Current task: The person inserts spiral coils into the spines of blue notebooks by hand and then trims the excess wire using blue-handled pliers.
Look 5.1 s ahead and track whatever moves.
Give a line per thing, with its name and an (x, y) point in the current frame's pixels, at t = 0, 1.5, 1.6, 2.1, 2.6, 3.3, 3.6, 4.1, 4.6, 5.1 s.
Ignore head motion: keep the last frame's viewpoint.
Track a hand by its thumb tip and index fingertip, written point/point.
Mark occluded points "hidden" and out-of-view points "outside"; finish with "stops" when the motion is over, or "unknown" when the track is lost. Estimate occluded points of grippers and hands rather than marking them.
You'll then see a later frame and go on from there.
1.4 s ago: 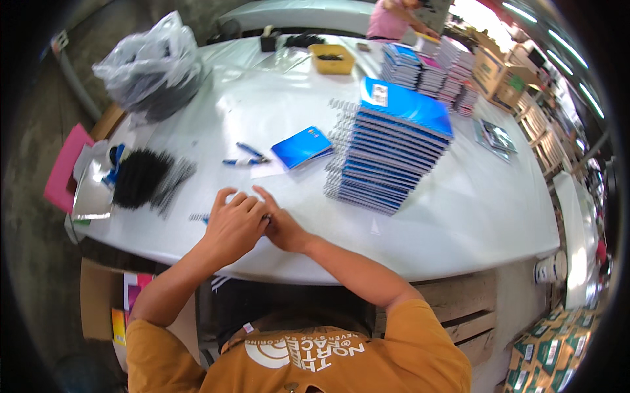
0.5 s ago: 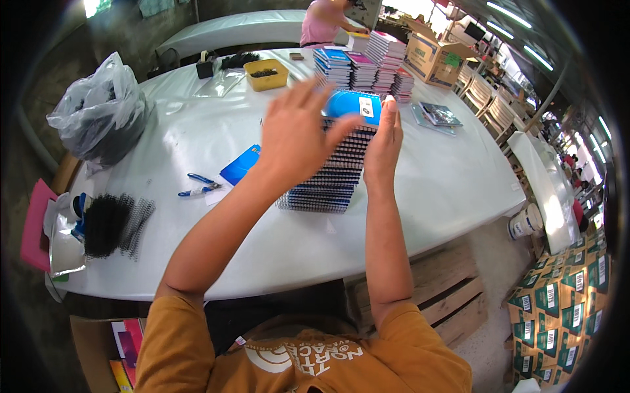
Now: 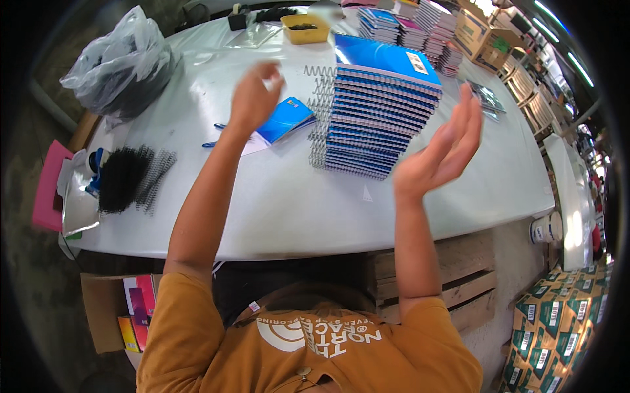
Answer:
blue notebook: (286, 119) (252, 181) (252, 182) (249, 183) (250, 188) (250, 188) (251, 193) (245, 201) (267, 215) (260, 215)
black spiral coil: hidden (175, 161) (200, 184) (205, 187) (205, 189) (205, 193) (199, 192) (197, 195) (183, 228) (194, 210)
black spiral coil: hidden hidden (166, 187) (194, 174) (209, 194) stops
left hand: (281, 77)/(273, 69) (176, 170)/(175, 173) (198, 181)/(198, 188) (206, 181)/(210, 194) (208, 188)/(214, 183) (205, 183)/(208, 206) (209, 187)/(209, 190) (257, 247)/(222, 203) (263, 223)/(218, 184) (279, 241)/(241, 195)
right hand: (441, 119)/(461, 93) (260, 183)/(251, 170) (261, 182)/(252, 169) (258, 185)/(249, 172) (260, 194)/(248, 180) (261, 194)/(245, 182) (261, 196)/(246, 184) (256, 203)/(246, 191) (259, 214)/(246, 206) (261, 219)/(240, 207)

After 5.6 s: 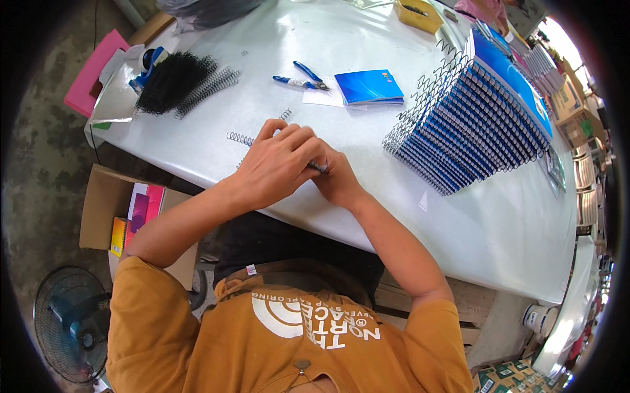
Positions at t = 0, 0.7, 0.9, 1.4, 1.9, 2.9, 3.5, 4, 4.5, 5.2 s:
blue notebook: (315, 165) (252, 140) (254, 137) (546, 95) (514, 82) (519, 83) stops
blue notebook: (368, 86) (368, 86) (368, 86) (368, 86) (368, 86) (327, 120) (323, 118) (322, 142) (319, 144) (328, 139)
black spiral coil: (258, 144) (257, 134) (253, 130) (533, 97) (498, 96) hidden hidden hidden hidden hidden
black spiral coil: (282, 118) (282, 118) (282, 118) (282, 118) (282, 118) (282, 118) (282, 118) (282, 118) (234, 79) (242, 93)
left hand: (313, 171)/(317, 156) (317, 163)/(321, 155) (315, 163)/(317, 156) (451, 49)/(474, 11) (463, 31)/(460, 39) (307, 129)/(314, 115) (283, 93)/(283, 86) (297, 143)/(305, 116) (238, 100)/(232, 94) (275, 110)/(275, 118)
right hand: (303, 169)/(299, 149) (302, 164)/(302, 150) (303, 164)/(302, 152) (547, 136)/(560, 113) (544, 128)/(557, 120) (351, 138)/(352, 117) (365, 131)/(361, 121) (329, 145)/(326, 129) (326, 149)/(322, 132) (334, 140)/(332, 126)

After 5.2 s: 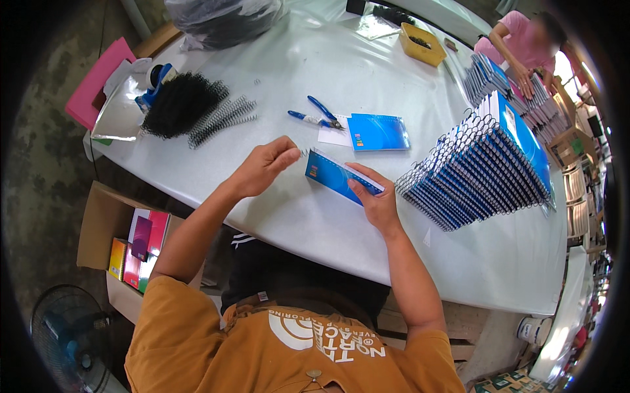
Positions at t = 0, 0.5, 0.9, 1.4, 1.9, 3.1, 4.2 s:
blue notebook: (341, 178) (340, 181) (334, 184) (297, 204) (231, 147) (227, 149) (316, 214)
black spiral coil: (295, 153) (291, 147) (297, 158) (229, 179) hidden (171, 178) (264, 171)
left hand: (294, 149)/(292, 156) (300, 145)/(298, 151) (317, 187)/(310, 130) (271, 231)/(240, 180) (213, 148)/(194, 142) (205, 159)/(197, 154) (310, 246)/(295, 180)
right hand: (349, 182)/(347, 167) (347, 187)/(344, 170) (342, 192)/(339, 177) (314, 209)/(310, 193) (243, 145)/(246, 133) (245, 145)/(246, 134) (312, 216)/(311, 187)

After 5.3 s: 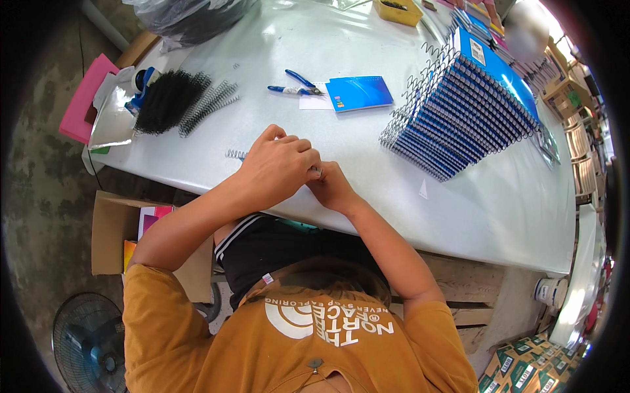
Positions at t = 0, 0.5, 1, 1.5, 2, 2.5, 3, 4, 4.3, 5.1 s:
blue notebook: (312, 169) (308, 166) (309, 169) (549, 45) (498, 72) stops
blue notebook: (359, 93) (359, 93) (359, 93) (359, 93) (359, 93) (356, 94) (322, 137) (297, 153) stops
black spiral coil: (242, 155) (242, 152) (239, 164) hidden (503, 53) hidden hidden hidden hidden hidden
black spiral coil: hidden hidden hidden hidden hidden hidden hidden (200, 102) (249, 140) (251, 140)
right hand: (300, 177)/(294, 167) (298, 179)/(292, 171) (306, 175)/(300, 163) (577, 119)/(577, 95) (543, 115)/(534, 100) (386, 166)/(402, 139) (343, 116)/(320, 110) (304, 159)/(296, 142) (309, 152)/(301, 137) (309, 152)/(302, 136)

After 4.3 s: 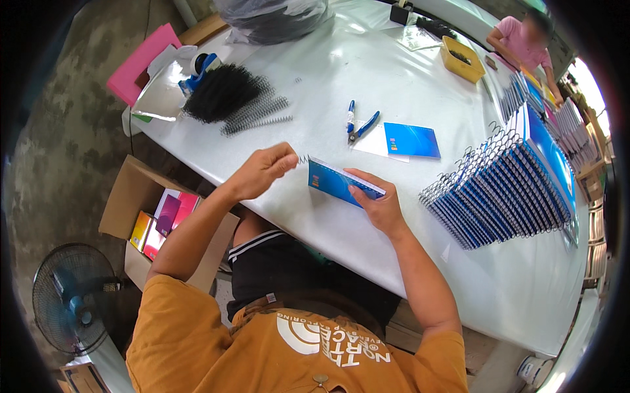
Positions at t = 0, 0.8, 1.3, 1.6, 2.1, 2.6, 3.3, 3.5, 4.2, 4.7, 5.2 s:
blue notebook: (344, 183) (341, 184) (337, 185) (333, 186) (327, 198) (337, 214) (321, 192) (350, 207) (393, 187) (556, 158) (551, 154)
black spiral coil: (295, 160) (298, 160) (289, 164) (296, 167) (280, 163) (284, 174) (320, 183) (294, 184) (395, 171) (542, 166) hidden
left hand: (294, 154)/(292, 163) (302, 158)/(296, 166) (298, 174)/(303, 161) (300, 174)/(304, 156) (320, 246)/(310, 194) (330, 231)/(311, 171) (346, 250)/(347, 208) (350, 216)/(354, 201) (384, 181)/(393, 143) (531, 126)/(520, 103) (448, 79)/(446, 73)
right hand: (350, 189)/(346, 172) (350, 188)/(347, 171) (346, 190)/(340, 174) (344, 193)/(336, 176) (339, 203)/(332, 185) (338, 215)/(327, 189) (337, 206)/(342, 181) (336, 205)/(346, 183) (398, 194)/(421, 172) (579, 215)/(579, 192) (545, 253)/(565, 244)

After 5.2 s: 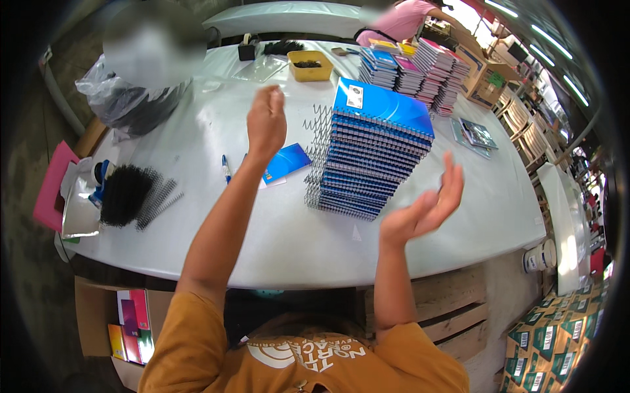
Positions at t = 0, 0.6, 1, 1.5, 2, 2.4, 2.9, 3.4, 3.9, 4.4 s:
blue notebook: (285, 163) (269, 274) (259, 280) (248, 230) (242, 233) (242, 225) (244, 225) (241, 234) (240, 255) (242, 257)
black spiral coil: hidden hidden hidden hidden (165, 207) (172, 200) (199, 224) (199, 227) (184, 253) (211, 249)
left hand: (277, 100)/(277, 94) (257, 286)/(270, 261) (227, 274)/(234, 237) (230, 244)/(225, 231) (166, 210)/(162, 202) (170, 200)/(175, 205) (196, 219)/(200, 239) (210, 235)/(204, 207) (248, 285)/(202, 249) (252, 278)/(199, 240)
right hand: (418, 181)/(438, 160) (294, 279)/(274, 292) (270, 284)/(266, 273) (251, 230)/(254, 212) (247, 234)/(240, 226) (248, 227)/(239, 218) (250, 227)/(240, 216) (248, 236)/(237, 224) (248, 258)/(231, 247) (242, 260)/(231, 246)

